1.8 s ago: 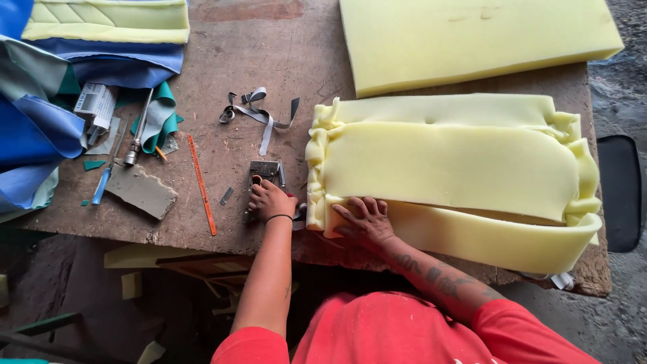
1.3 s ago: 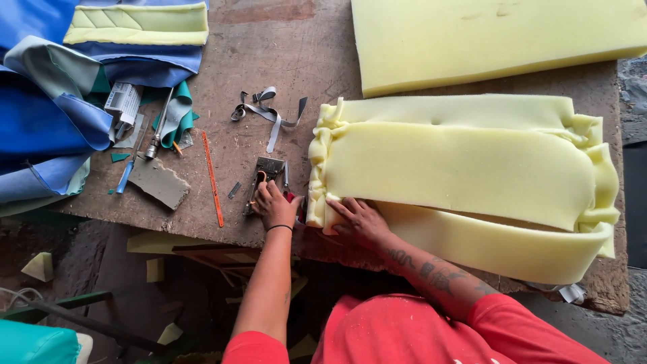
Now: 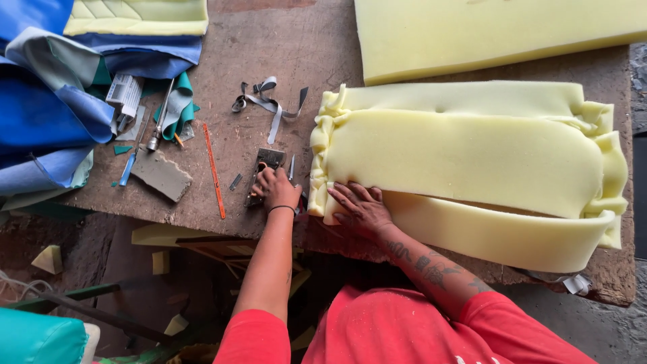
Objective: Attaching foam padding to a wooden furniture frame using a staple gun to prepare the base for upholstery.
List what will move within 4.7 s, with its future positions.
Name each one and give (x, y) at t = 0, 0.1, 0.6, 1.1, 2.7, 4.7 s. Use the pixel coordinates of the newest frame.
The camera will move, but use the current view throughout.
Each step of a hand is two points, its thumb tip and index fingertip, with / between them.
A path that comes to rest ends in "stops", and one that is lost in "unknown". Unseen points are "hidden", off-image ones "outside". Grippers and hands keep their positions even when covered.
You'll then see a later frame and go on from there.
metal staple gun: (266, 172) (266, 173) (258, 178) (323, 211) (327, 217) (461, 246)
frame padded with yellow foam strips: (465, 172) (466, 173) (463, 169) (464, 173) (437, 168) (439, 167)
left hand: (303, 187)/(281, 178) (299, 186)/(272, 176) (267, 172)/(265, 180) (326, 222)/(316, 217) (334, 227)/(327, 231) (464, 269)/(462, 252)
right hand: (338, 216)/(330, 189) (337, 216)/(331, 188) (337, 217)/(334, 182) (338, 220)/(341, 177) (563, 231)/(598, 230) (592, 221)/(601, 208)

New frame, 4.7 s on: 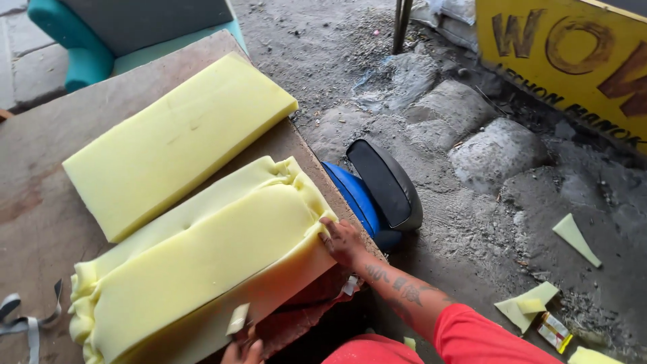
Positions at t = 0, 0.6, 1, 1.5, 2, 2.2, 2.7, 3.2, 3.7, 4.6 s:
metal staple gun: (241, 326) (336, 250) (325, 255) (327, 246) (336, 245) (324, 252) outside (154, 341) (180, 323) outside
frame padded with yellow foam strips: (207, 265) (245, 224) (259, 219) (214, 259) (218, 261) (216, 259) stops
left hand: (258, 342)/(256, 325) (323, 271)/(315, 278) (312, 277)/(307, 280) (322, 267)/(314, 272) (327, 266)/(320, 268) (323, 270)/(318, 271) (247, 358)/(246, 356) (210, 337)/(211, 333) (225, 323)/(224, 327) outside
right hand: (321, 234)/(321, 222) (322, 231)/(313, 217) (344, 242)/(314, 219) (331, 253)/(317, 228) (331, 251)/(313, 227) (330, 251)/(313, 228) (291, 253)/(282, 240) (237, 286)/(220, 266) (224, 285)/(215, 266) (240, 303)/(223, 304)

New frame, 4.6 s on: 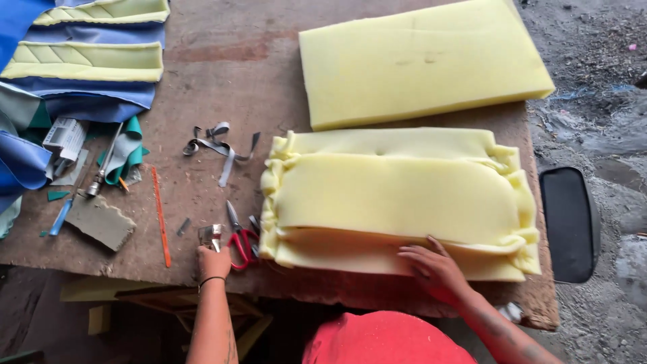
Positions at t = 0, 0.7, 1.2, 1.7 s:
metal staple gun: (211, 241) (148, 210) stops
red-handled scissors: (240, 239) (214, 219) (170, 201) (170, 201)
frame padded with yellow foam strips: (396, 200) (397, 210) (380, 212) (389, 230)
left hand: (224, 247)/(211, 250) (220, 228)/(226, 224) (271, 200)/(263, 213) (275, 221)/(268, 238)
right hand: (413, 264)/(400, 256) (513, 258)/(513, 250) (522, 229)/(514, 234) (543, 258)/(533, 259)

